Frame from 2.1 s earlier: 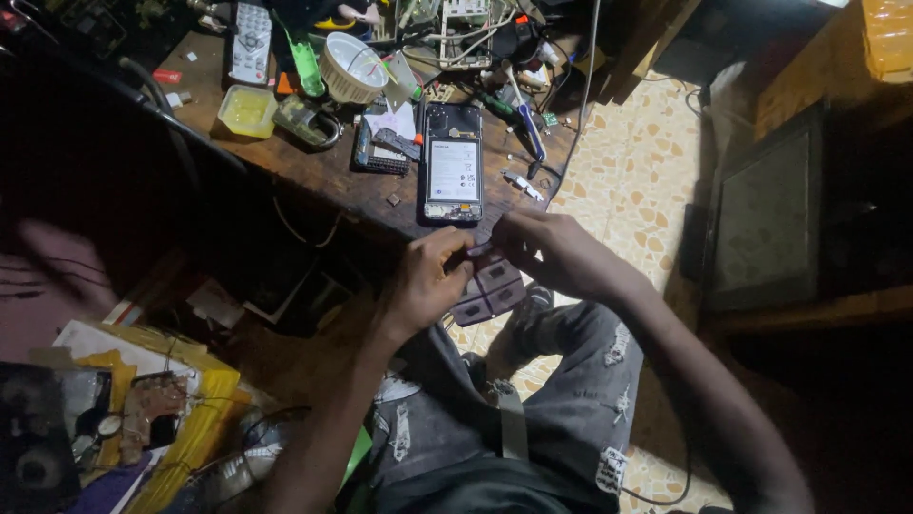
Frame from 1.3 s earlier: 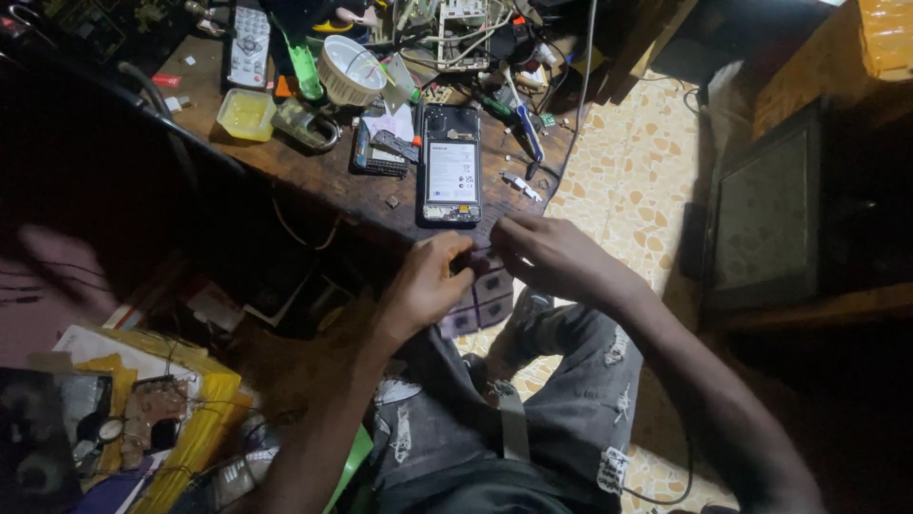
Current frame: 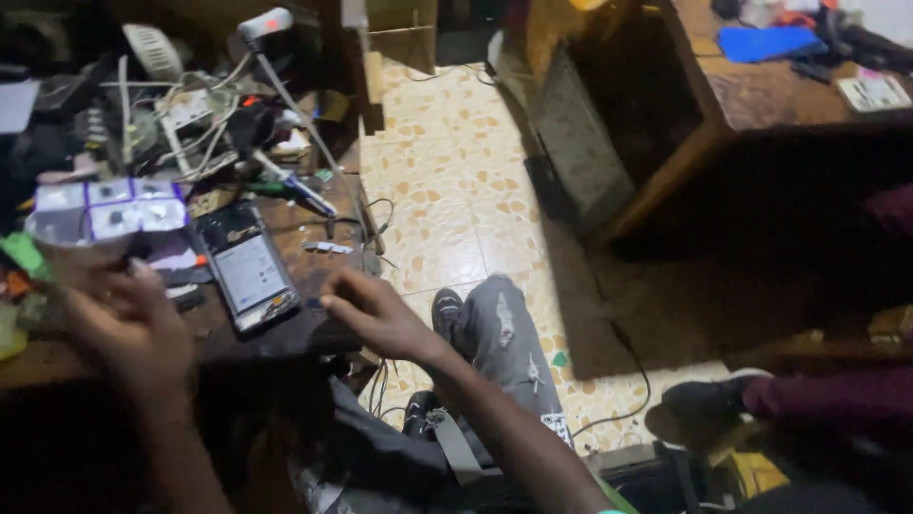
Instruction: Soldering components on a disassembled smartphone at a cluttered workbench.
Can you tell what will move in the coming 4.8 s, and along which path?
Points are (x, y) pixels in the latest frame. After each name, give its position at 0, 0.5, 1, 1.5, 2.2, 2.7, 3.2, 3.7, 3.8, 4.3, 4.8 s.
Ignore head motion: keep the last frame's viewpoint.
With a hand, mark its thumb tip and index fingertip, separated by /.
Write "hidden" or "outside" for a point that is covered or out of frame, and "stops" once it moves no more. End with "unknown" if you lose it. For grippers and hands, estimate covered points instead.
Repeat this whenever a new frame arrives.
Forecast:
tiny metal replacement component: (314, 301) hidden hidden hidden hidden hidden (279, 347) (266, 313) (263, 307) (253, 295) (248, 295)
left hand: (135, 268)/(51, 261) (272, 323)/(277, 327) (250, 330)/(255, 339) (228, 331)/(236, 334) (238, 337)/(246, 339) (245, 342)/(260, 346) (254, 350)/(253, 351) (265, 331)/(247, 318) (258, 328)/(249, 316) (260, 313)/(252, 310) (256, 308)/(247, 309)
right hand: (324, 300)/(325, 304) (279, 321)/(280, 312) (270, 348)/(265, 334) (289, 301)/(291, 294) (301, 278)/(287, 267) (259, 342)/(261, 341) (286, 345)/(285, 332) (275, 308)/(277, 307) (275, 301)/(279, 299) (270, 308)/(260, 297) (268, 301)/(249, 290)

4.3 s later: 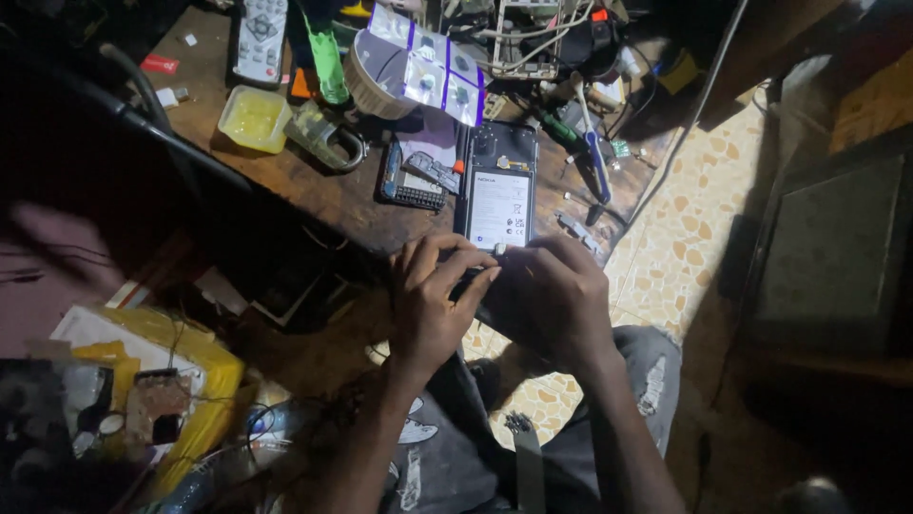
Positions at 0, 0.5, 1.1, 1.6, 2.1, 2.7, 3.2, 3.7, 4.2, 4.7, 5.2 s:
right hand: (506, 271)/(509, 258) (512, 265)/(501, 242) (537, 262)/(538, 242) (534, 259)/(518, 225) (520, 256)/(524, 244) (520, 255)/(509, 239) (519, 247)/(501, 230) (525, 251)/(505, 234) (521, 263)/(514, 241) (512, 265)/(503, 246) (533, 257)/(513, 226)

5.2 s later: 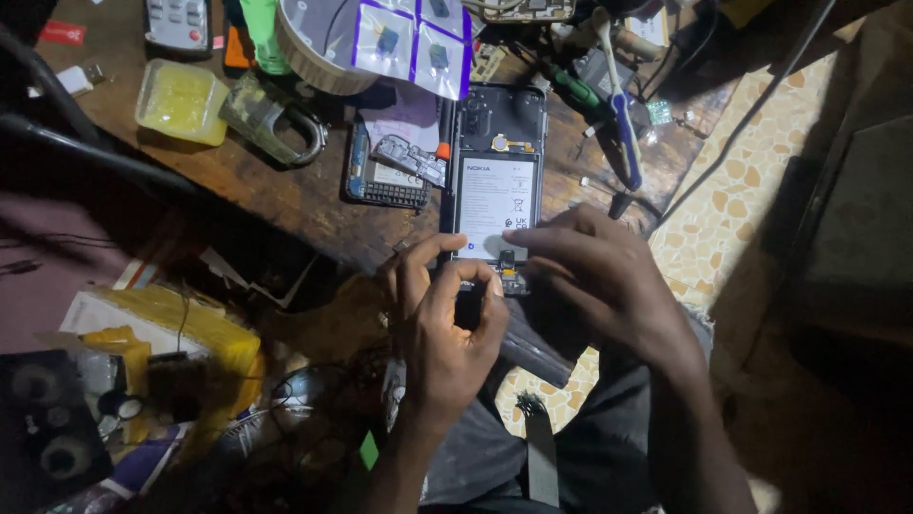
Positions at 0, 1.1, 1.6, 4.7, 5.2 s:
soldering iron with red light: hidden hidden hidden (847, 303) (860, 385)
left hand: (494, 292)/(489, 281) (490, 273)/(488, 275) (491, 275)/(485, 274) (322, 165)/(314, 138) (325, 144)/(327, 130)
right hand: (538, 272)/(512, 233) (538, 280)/(534, 266) (516, 274)/(516, 260) outside/(870, 325) outside

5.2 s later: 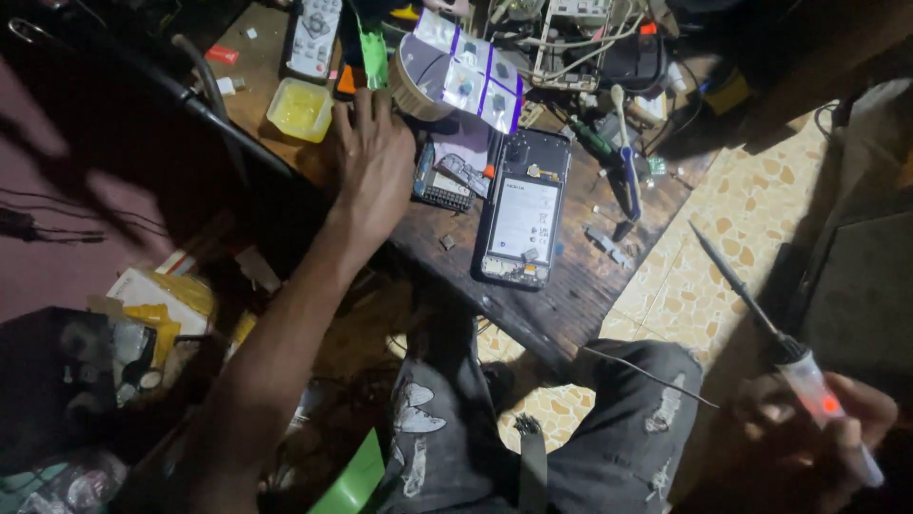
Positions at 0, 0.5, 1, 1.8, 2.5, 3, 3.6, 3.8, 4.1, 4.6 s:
soldering iron with red light: (796, 361) (740, 352) (683, 342) (664, 229) (644, 235) stops
left hand: (395, 155)/(399, 145) (372, 132)/(369, 115) (437, 262)/(431, 257) (505, 248)/(500, 243) (525, 245)/(516, 250) stops
right hand: (851, 434)/(835, 393) (798, 418)/(775, 385) (719, 410)/(711, 366) (686, 223)/(681, 224) (658, 225)/(655, 228) stops

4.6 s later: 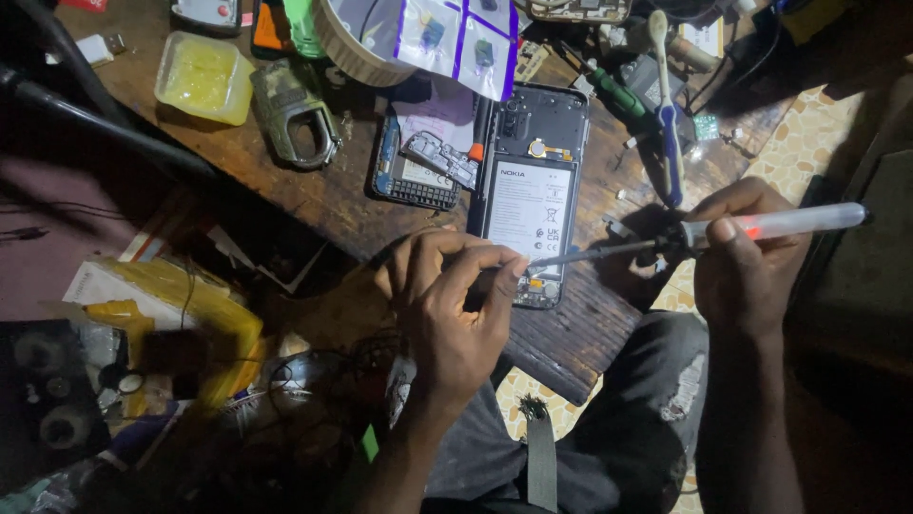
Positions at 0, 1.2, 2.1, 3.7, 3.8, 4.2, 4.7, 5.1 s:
soldering iron with red light: (690, 234) (691, 234) (692, 233) (635, 433) (598, 476) (472, 417) (508, 426) (504, 420)
left hand: (524, 261)/(513, 263) (523, 261)/(514, 263) (506, 269)/(501, 262) outside/(582, 477) outside (481, 451)/(496, 440) (504, 454)/(513, 449) (500, 455)/(487, 403)
right hand: (713, 222)/(707, 223) (715, 222)/(708, 224) (715, 222)/(713, 222) (668, 454)/(629, 426) outside/(621, 485) outside (629, 256)/(640, 255) (638, 326)/(640, 315)

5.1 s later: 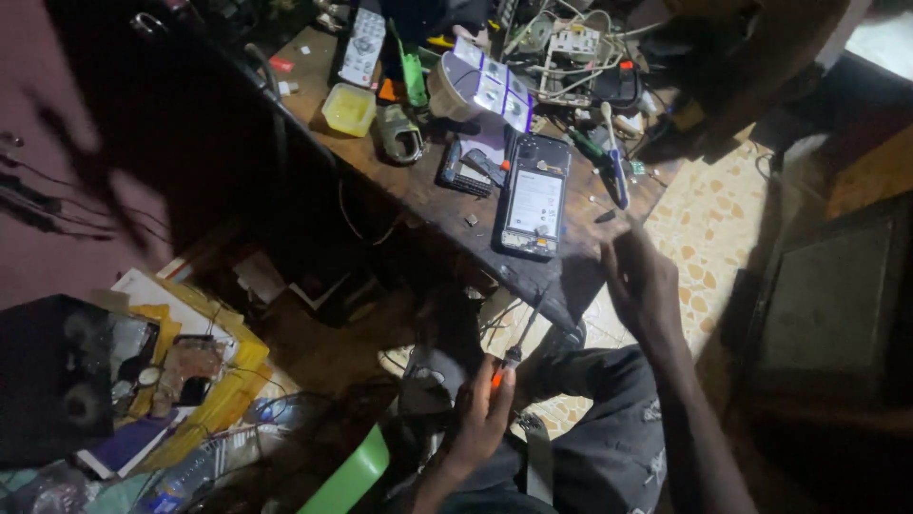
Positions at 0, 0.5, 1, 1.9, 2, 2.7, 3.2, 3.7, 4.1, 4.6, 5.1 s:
left hand: (510, 376)/(496, 354) (510, 380)/(493, 355) (512, 382)/(505, 377) (504, 375)/(498, 355) (502, 379)/(496, 357) (501, 381)/(488, 352) (511, 376)/(515, 371) (507, 369)/(504, 358) (492, 354)/(500, 355) (496, 338)/(495, 377) (495, 342)/(499, 387)
right hand: (603, 249)/(604, 242) (582, 321)/(588, 303) (617, 316)/(611, 310) (606, 310)/(611, 307) (612, 292)/(617, 302) (608, 305)/(611, 311) (608, 313)/(609, 318) (609, 306)/(614, 314) (606, 309)/(616, 314) (613, 295)/(610, 305) (616, 276)/(609, 284)

